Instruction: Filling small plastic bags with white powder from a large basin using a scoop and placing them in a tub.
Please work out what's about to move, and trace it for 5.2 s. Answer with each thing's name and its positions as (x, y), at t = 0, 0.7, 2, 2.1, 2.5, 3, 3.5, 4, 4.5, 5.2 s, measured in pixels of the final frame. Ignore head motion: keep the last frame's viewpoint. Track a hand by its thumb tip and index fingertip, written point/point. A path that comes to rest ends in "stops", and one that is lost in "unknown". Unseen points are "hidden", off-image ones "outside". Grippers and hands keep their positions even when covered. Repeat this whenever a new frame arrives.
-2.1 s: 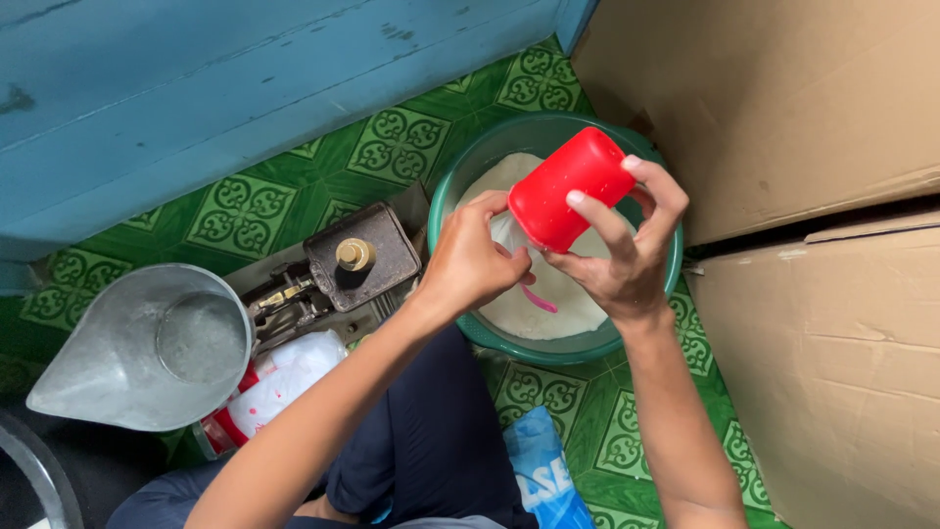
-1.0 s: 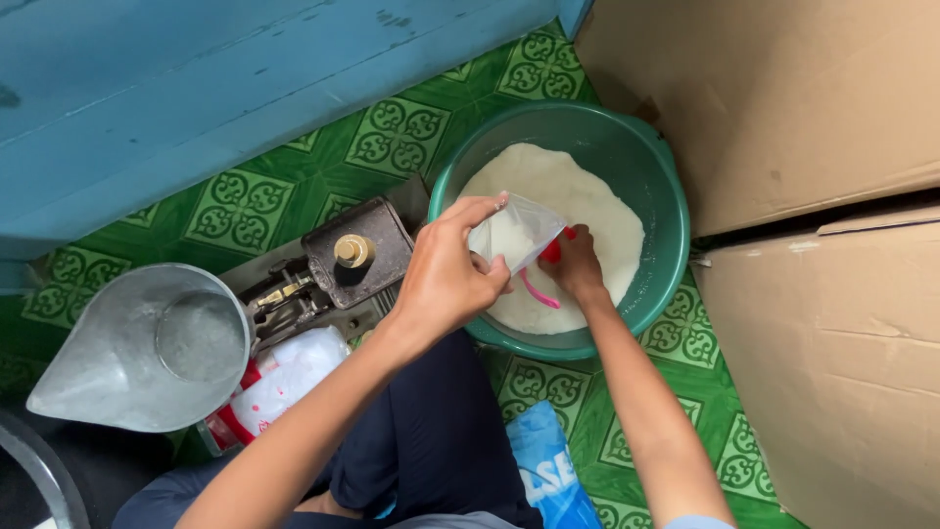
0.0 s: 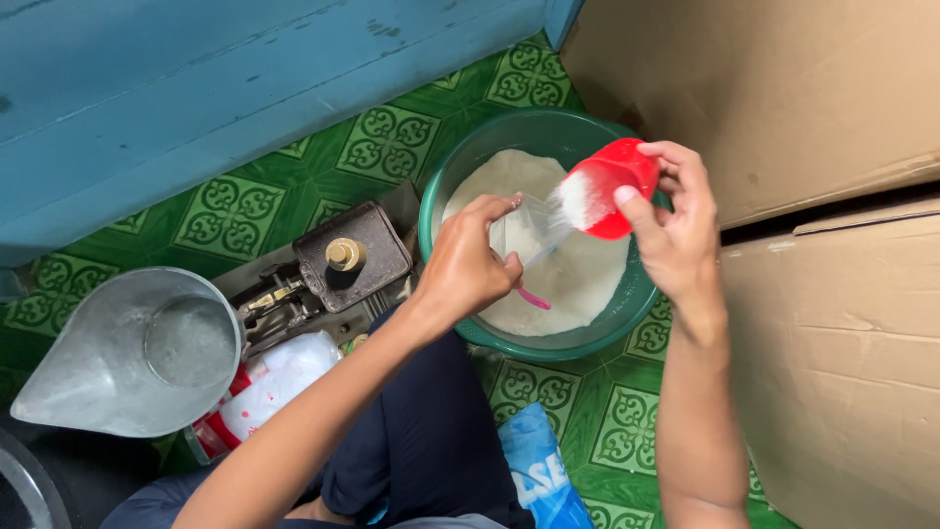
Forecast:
red plastic cup: (609, 188) (554, 169) (605, 199) (584, 226) (565, 251) (575, 286) stops
small clear plastic bag of white powder: (529, 231) (530, 236) (532, 240) (533, 240) (530, 239) (528, 243) (533, 257) (550, 260) (558, 260) (559, 258)
left hand: (509, 254)/(515, 201) (517, 263)/(520, 215) (508, 262)/(521, 212) (509, 263)/(521, 213) (508, 261)/(521, 213) (508, 264)/(522, 217) (506, 272)/(520, 256) (529, 267)/(526, 251) (545, 251)/(526, 258) (557, 250)/(558, 225)
right hand: (616, 189)/(643, 147) (549, 226)/(597, 156) (627, 193)/(641, 184) (585, 217)/(607, 213) (576, 241)/(581, 248) (543, 242)/(555, 219) (563, 235)/(557, 246) (582, 240)/(576, 251) (589, 240)/(580, 248) (596, 237)/(588, 245)

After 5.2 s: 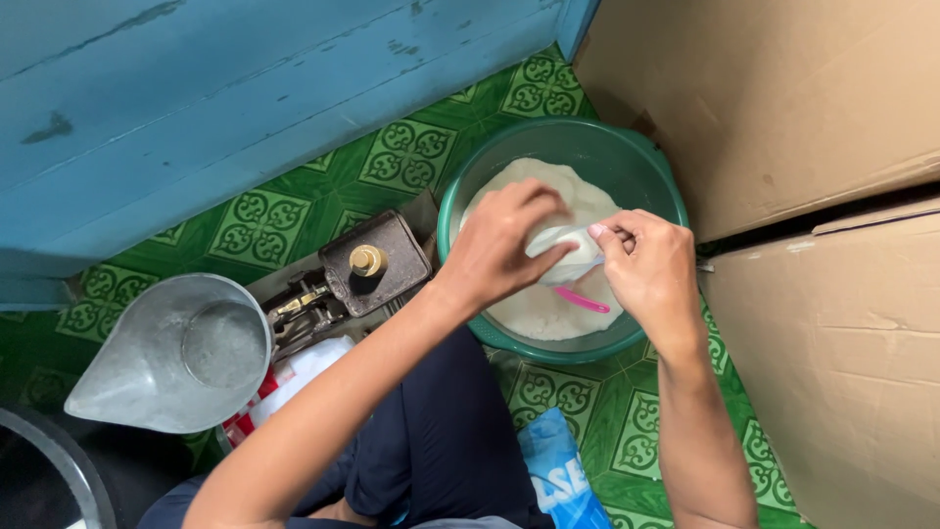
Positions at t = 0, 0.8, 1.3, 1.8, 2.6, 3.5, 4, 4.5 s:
small clear plastic bag of white powder: (567, 253) (595, 251) (603, 248) (605, 247) (543, 255) (41, 435) (109, 395) (164, 353)
left hand: (565, 244)/(565, 220) (528, 264)/(519, 275) (544, 275)/(552, 241) (532, 256)/(507, 286) (507, 233)/(460, 112) outside (54, 367)/outside (116, 341)/outside
right hand: (603, 231)/(595, 239) (643, 230)/(635, 238) (655, 228)/(647, 235) (657, 228)/(652, 234) (598, 221)/(590, 224) (92, 358)/(110, 366) (143, 349)/(151, 350) (208, 320)/(217, 316)

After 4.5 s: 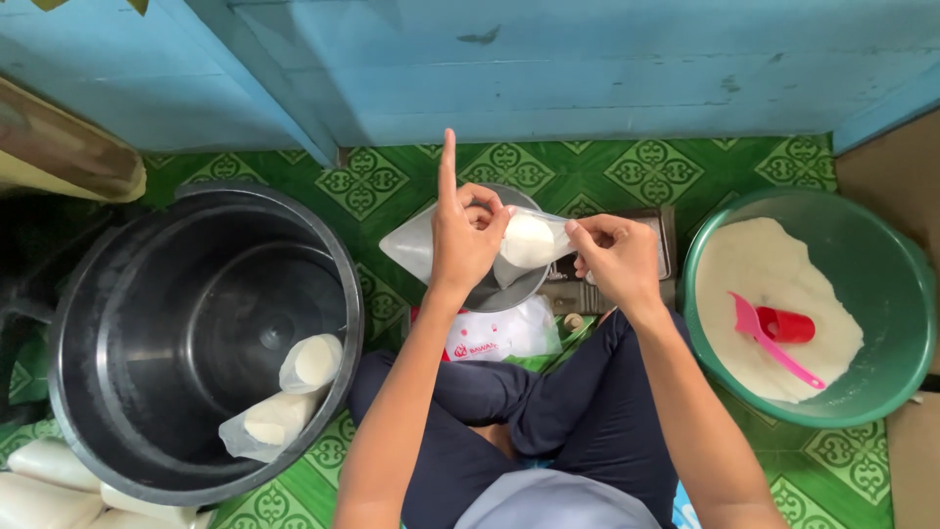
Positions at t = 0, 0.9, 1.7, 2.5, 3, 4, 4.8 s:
small clear plastic bag of white powder: (529, 240) (568, 241) (586, 235) (576, 236) stops
pink plastic spoon: (770, 345) (770, 345) (770, 345) (770, 345) (770, 345) (770, 345) (783, 312)
left hand: (504, 212)/(445, 137) (559, 214)/(533, 141) (577, 256)/(598, 198) (585, 248)/(596, 196) (786, 343)/(804, 316) (743, 335)/(756, 279) (699, 345)/(713, 324)
right hand: (573, 232)/(569, 232) (619, 235)/(614, 230) (610, 222)/(607, 185) (627, 211)/(629, 192) (774, 333)/(799, 319) outside/(934, 291) (792, 362)/(791, 347)

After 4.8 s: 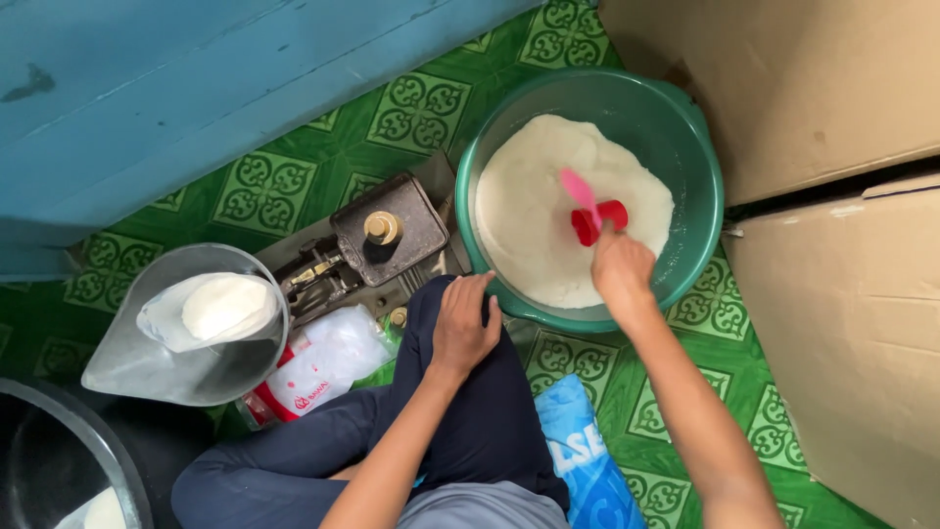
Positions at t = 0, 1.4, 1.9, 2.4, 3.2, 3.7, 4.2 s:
pink plastic spoon: (586, 201) (536, 226) (557, 194) (541, 214) (528, 228) (534, 223) (537, 224)
right hand: (609, 250)/(608, 232) (556, 257)/(556, 254) (577, 234)/(573, 215) (563, 259)/(562, 244) (549, 263)/(543, 254) (537, 261)/(539, 251) (545, 258)/(544, 248)

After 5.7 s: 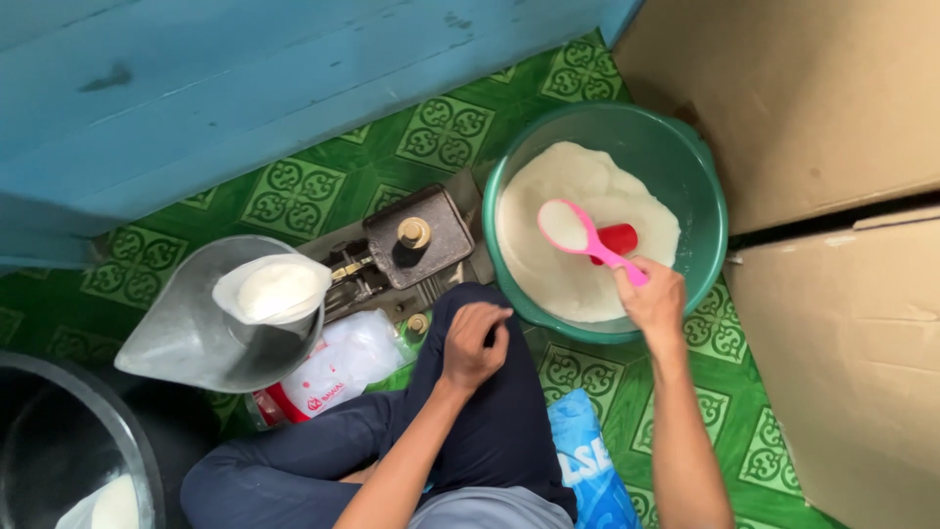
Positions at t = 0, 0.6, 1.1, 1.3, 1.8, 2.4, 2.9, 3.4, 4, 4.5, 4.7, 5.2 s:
pink plastic spoon: (590, 244) (528, 238) (419, 262) (388, 260) (369, 257) (335, 266) (302, 272) (274, 282) (276, 282) (464, 223) (574, 219) (576, 259)
left hand: (499, 318)/(512, 310) (306, 507)/(308, 492) (311, 508)/(309, 496) (310, 507)/(307, 496) (311, 508)/(307, 494) (309, 507)/(306, 492) (308, 507)/(304, 493) (305, 507)/(301, 493) (306, 505)/(303, 492) (297, 509)/(298, 496) (290, 516)/(294, 502) (294, 516)/(297, 503)
right hand: (616, 268)/(619, 277) (594, 246)/(597, 227) (473, 258)/(482, 226) (436, 254)/(447, 225) (420, 246)/(425, 217) (381, 261)/(389, 226) (336, 260)/(351, 228) (308, 272)/(341, 253) (304, 280)/(344, 259) (520, 241)/(528, 222) (604, 248)/(621, 237) (583, 286)/(587, 286)

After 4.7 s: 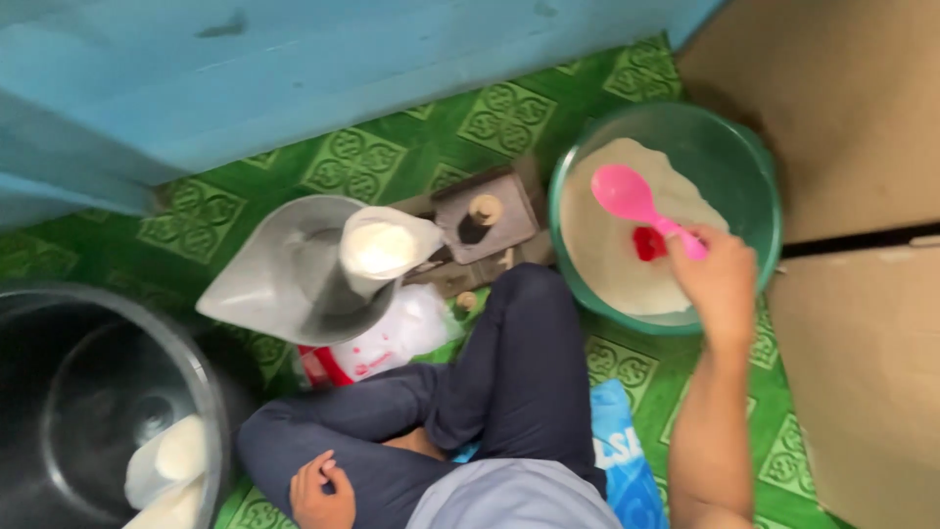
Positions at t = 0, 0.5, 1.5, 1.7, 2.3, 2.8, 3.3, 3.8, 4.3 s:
pink plastic spoon: (645, 210) (619, 257) (649, 258) (649, 258) (644, 253) (648, 223) (517, 229) (439, 227) (415, 240)
left hand: (326, 470)/(331, 457) (322, 475)/(326, 462) (307, 477)/(310, 470) (310, 475)/(313, 469) (306, 476)/(309, 469) (325, 481)/(330, 469) (341, 475)/(343, 462) stops
right hand: (673, 238)/(687, 232) (624, 282)/(625, 284) (662, 293)/(660, 282) (660, 292)/(658, 283) (659, 287)/(651, 286) (693, 243)/(695, 235) (580, 226)/(567, 195) (497, 216)/(481, 182) (467, 232)/(452, 203)

